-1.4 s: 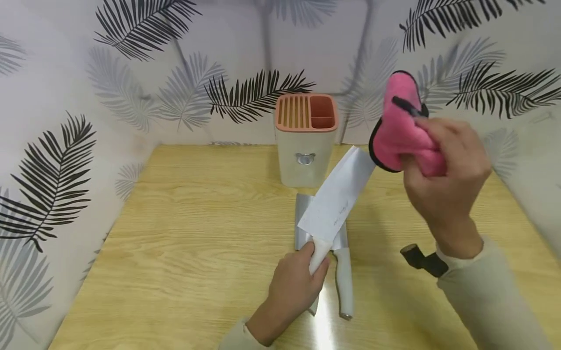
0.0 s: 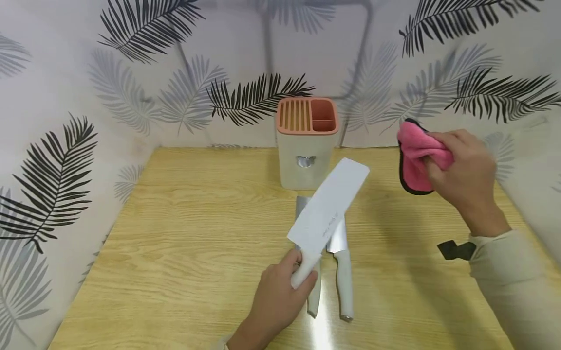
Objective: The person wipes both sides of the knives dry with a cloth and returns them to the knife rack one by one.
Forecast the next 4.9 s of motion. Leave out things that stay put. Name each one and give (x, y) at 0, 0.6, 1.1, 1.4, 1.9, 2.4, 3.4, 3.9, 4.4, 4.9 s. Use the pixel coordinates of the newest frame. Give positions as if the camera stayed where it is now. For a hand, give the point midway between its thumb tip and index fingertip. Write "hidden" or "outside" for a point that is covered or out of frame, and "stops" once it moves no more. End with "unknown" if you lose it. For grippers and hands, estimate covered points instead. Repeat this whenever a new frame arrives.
pink cloth with black trim: (418, 156) (432, 193) (427, 194) (424, 197) (441, 205) stops
large white cleaver: (319, 222) (261, 241) (260, 247) (261, 251) stops
steel santoku knife with white handle: (341, 253) (341, 253) (341, 253) (341, 253) (341, 253) (341, 253) (340, 250) (343, 237) (386, 138) (348, 71)
left hand: (309, 263) (263, 252) (263, 258) (258, 260) (258, 262) (260, 205) (277, 129) stops
right hand: (415, 150) (425, 187) (412, 198) (411, 200) (364, 228) (341, 248) (338, 261) (341, 239) (377, 143) (345, 75)

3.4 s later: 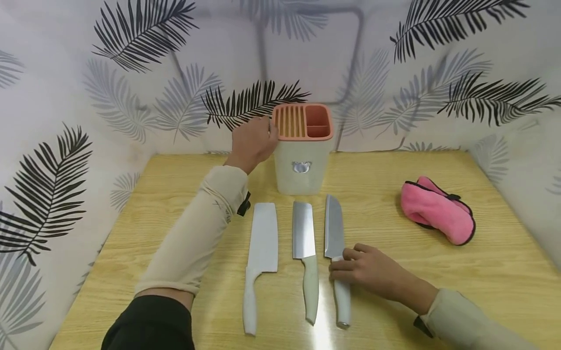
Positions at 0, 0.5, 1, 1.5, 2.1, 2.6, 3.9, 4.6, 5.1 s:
steel santoku knife with white handle: (336, 256) (338, 243) (376, 146) (339, 80) (325, 80) (317, 87) (304, 104) stops
right hand: (335, 266) (337, 244) (370, 149) (336, 83) (322, 85) (309, 95) (299, 113) (302, 174) (306, 257)

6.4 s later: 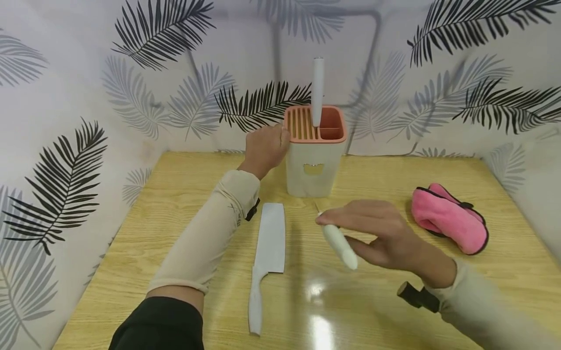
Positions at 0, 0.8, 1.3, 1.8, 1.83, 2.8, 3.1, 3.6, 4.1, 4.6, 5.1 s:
large white cleaver: (269, 261) (269, 261) (269, 261) (269, 261) (269, 261) (269, 261) (269, 261) (269, 261) (269, 243) (272, 242) (297, 239)
small steel cleaver with pale green handle: (331, 231) (323, 105) (317, 109) (313, 105) (312, 105) (308, 113) stops
right hand: (328, 228) (324, 109) (316, 111) (309, 109) (308, 110) (311, 114) (295, 159) (276, 256) (254, 274) (262, 275) (285, 268)

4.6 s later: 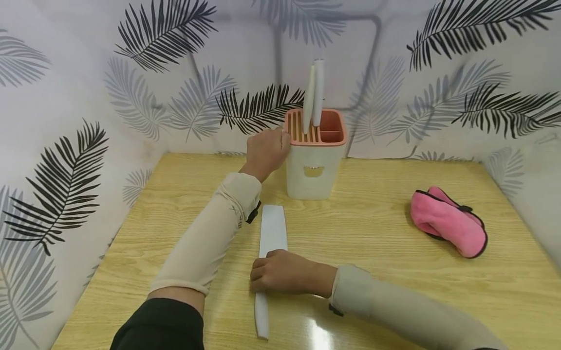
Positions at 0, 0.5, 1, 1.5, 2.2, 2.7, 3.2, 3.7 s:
large white cleaver: (272, 244) (297, 241) (337, 210) (341, 147) (324, 70) (321, 63) (308, 79) (297, 102)
right hand: (262, 277) (285, 270) (330, 197) (341, 121) (330, 43) (312, 50) (295, 90) (292, 122)

